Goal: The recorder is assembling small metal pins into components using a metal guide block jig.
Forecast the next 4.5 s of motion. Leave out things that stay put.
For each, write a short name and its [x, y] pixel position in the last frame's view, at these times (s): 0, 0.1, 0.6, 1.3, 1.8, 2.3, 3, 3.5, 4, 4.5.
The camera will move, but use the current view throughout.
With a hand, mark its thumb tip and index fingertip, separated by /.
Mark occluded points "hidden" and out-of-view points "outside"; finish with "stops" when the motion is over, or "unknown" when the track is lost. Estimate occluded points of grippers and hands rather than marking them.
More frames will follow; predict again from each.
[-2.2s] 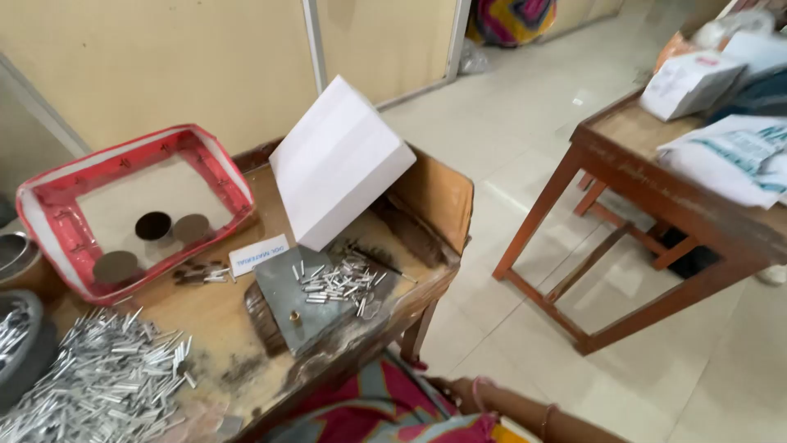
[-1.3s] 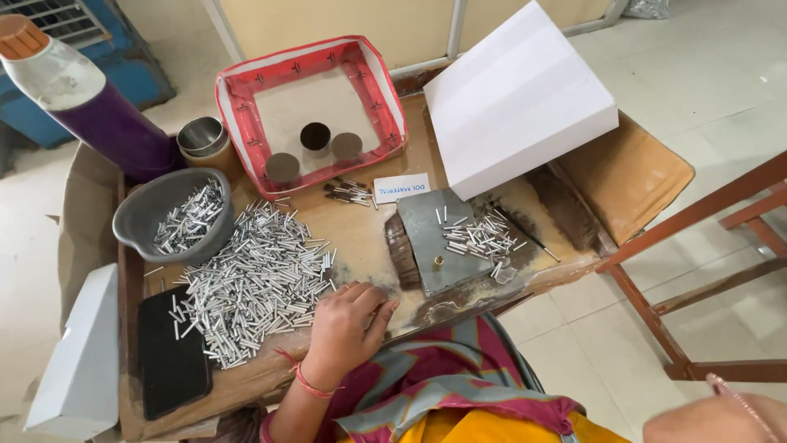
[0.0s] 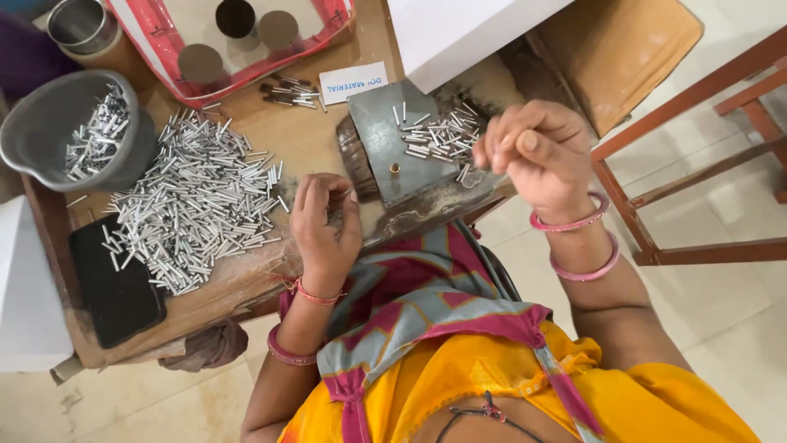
white cardboard box: [473, 22] [473, 22] outside outside stops
left hand: [345, 196]/[343, 185] [344, 196]/[344, 183] [347, 191]/[346, 184] [347, 192]/[345, 186] [347, 194]/[345, 186] [350, 195]/[349, 187] [396, 224]/[392, 227] [340, 206]/[343, 196] [286, 204]/[288, 194] [395, 208]/[394, 200]
right hand: [492, 142]/[488, 136] [464, 132]/[466, 123] outside/[529, 3] [517, 64]/[531, 51] [393, 162]/[397, 150] [404, 143]/[408, 148] [411, 238]/[408, 220] [418, 218]/[416, 213] [419, 212]/[417, 210] [419, 201]/[411, 205]

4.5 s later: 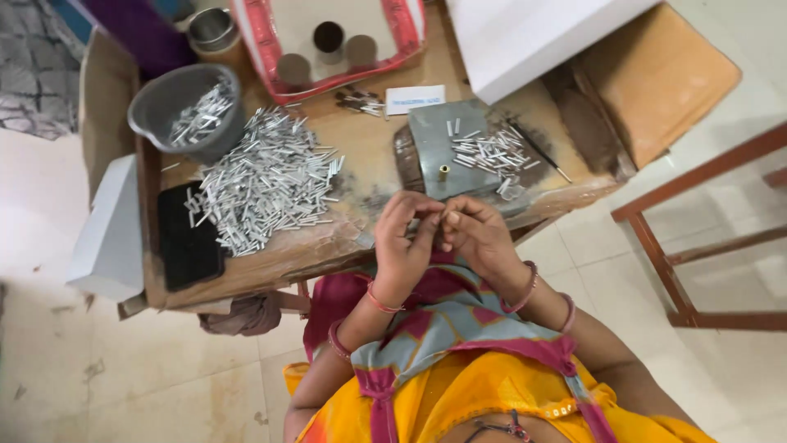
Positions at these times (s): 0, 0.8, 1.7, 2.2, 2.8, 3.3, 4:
small brass tube: [444, 172] [444, 172] [444, 172] [444, 172] [444, 172] [449, 160] [443, 144]
small silver pin: [433, 219] [448, 225] [453, 226] hidden hidden hidden hidden
left hand: [435, 214]/[435, 206] [447, 226]/[452, 217] [442, 237]/[451, 228] [343, 196]/[342, 177] [388, 202]/[393, 183] [446, 165]/[449, 153] [352, 178]/[382, 155]
right hand: [455, 214]/[448, 218] [459, 220]/[457, 222] [460, 238]/[459, 230] [419, 212]/[419, 204] [426, 216]/[424, 206] [443, 233]/[440, 229] [437, 208]/[438, 202]

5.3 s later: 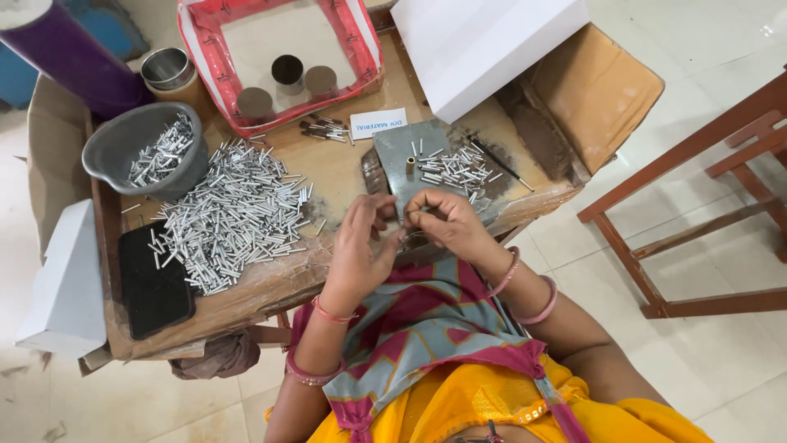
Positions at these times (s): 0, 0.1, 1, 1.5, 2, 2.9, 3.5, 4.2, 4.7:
small brass tube: [411, 166] [411, 166] [401, 161] [407, 193] [414, 194] [414, 195] [413, 191] stops
left hand: [398, 231]/[392, 205] [408, 237]/[406, 220] [405, 170]/[400, 152] [411, 199]/[401, 191] [415, 203]/[407, 194] [414, 204]/[407, 194] [432, 207]/[422, 196] [423, 237]/[421, 240] [334, 222]/[330, 221]
right hand: [414, 218]/[413, 219] [417, 230]/[415, 234] [433, 209]/[432, 210] [434, 193]/[431, 192] [421, 189]/[418, 184] [428, 199]/[413, 177] [438, 191]/[433, 194] [432, 233]/[434, 226] [434, 233]/[435, 230]

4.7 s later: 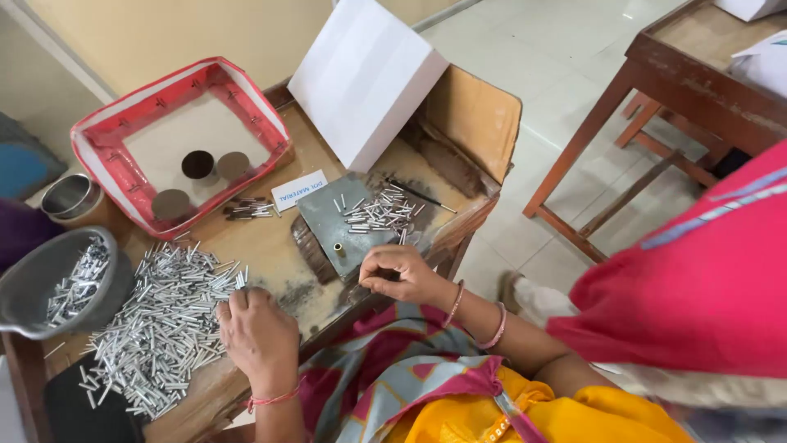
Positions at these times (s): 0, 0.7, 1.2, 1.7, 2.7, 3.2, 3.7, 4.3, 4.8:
left hand: [270, 301]/[266, 301] [355, 276]/[356, 268] [369, 280]/[367, 271] [364, 289]/[366, 280] [372, 283]/[363, 284] [370, 284]/[360, 283] [366, 283]/[359, 281] [363, 278]/[369, 285] [373, 281]/[369, 286]
right hand: [367, 284]/[367, 281] [372, 275]/[367, 278] [382, 268]/[374, 270] [382, 280]/[372, 279] [390, 273]/[387, 269] [386, 277]/[380, 273] [384, 279]/[372, 270] [386, 281]/[384, 272] [388, 281]/[387, 274]

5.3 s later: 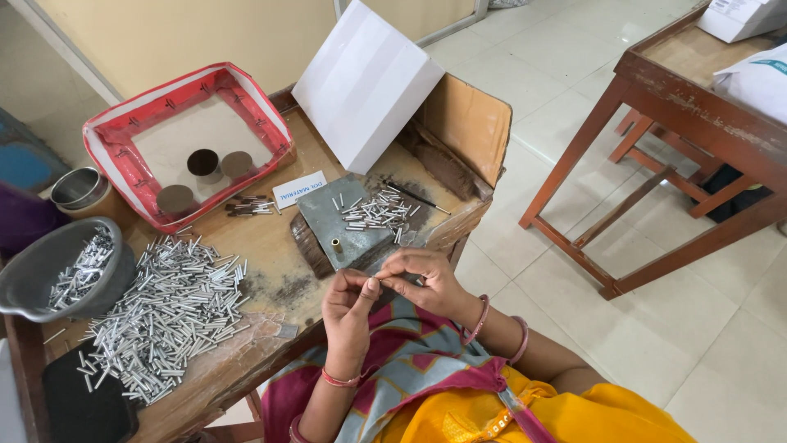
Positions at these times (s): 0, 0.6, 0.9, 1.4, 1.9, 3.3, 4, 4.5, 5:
small brass tube: [337, 245] [337, 245] [337, 245] [317, 244] [323, 234] stops
small silver pin: [375, 278] [364, 262] hidden hidden hidden hidden hidden hidden hidden
left hand: [373, 280]/[370, 286] [362, 267]/[361, 273] [285, 238]/[272, 224] [290, 232]/[285, 229] [254, 228]/[277, 217] [338, 284]/[335, 273] [339, 286]/[337, 286] [242, 300]/[240, 290] [334, 338]/[334, 330]
right hand: [386, 284]/[381, 276] [375, 266]/[371, 261] [374, 217]/[372, 206] [321, 249]/[310, 241] [317, 273]/[305, 263] [349, 274]/[349, 280] [349, 287]/[338, 280] [356, 284]/[355, 280] [355, 281]/[356, 279]

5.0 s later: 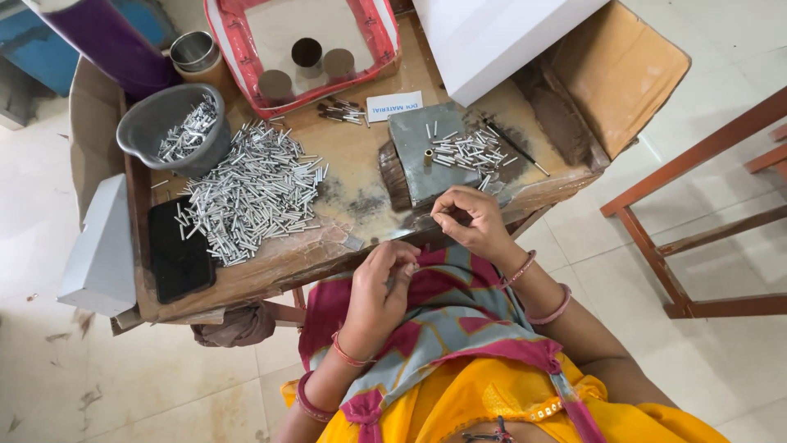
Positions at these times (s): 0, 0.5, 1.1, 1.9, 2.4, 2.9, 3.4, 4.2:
small silver pin: hidden [409, 237] [422, 236] [428, 233] [429, 235] [428, 231] [432, 234] [438, 239]
left hand: [406, 267]/[409, 259] [419, 229]/[417, 220] [421, 240]/[422, 236] [425, 239]/[416, 237] [425, 240]/[416, 237] [424, 238]/[417, 233] [425, 238]/[418, 235] [430, 243]/[424, 242]
right hand: [438, 218]/[439, 216] [435, 220]/[427, 219] [435, 238]/[430, 234] [443, 234]/[441, 229] [442, 238]/[435, 231] [444, 237]/[433, 223] [443, 237]/[438, 224] [450, 240]/[450, 231]

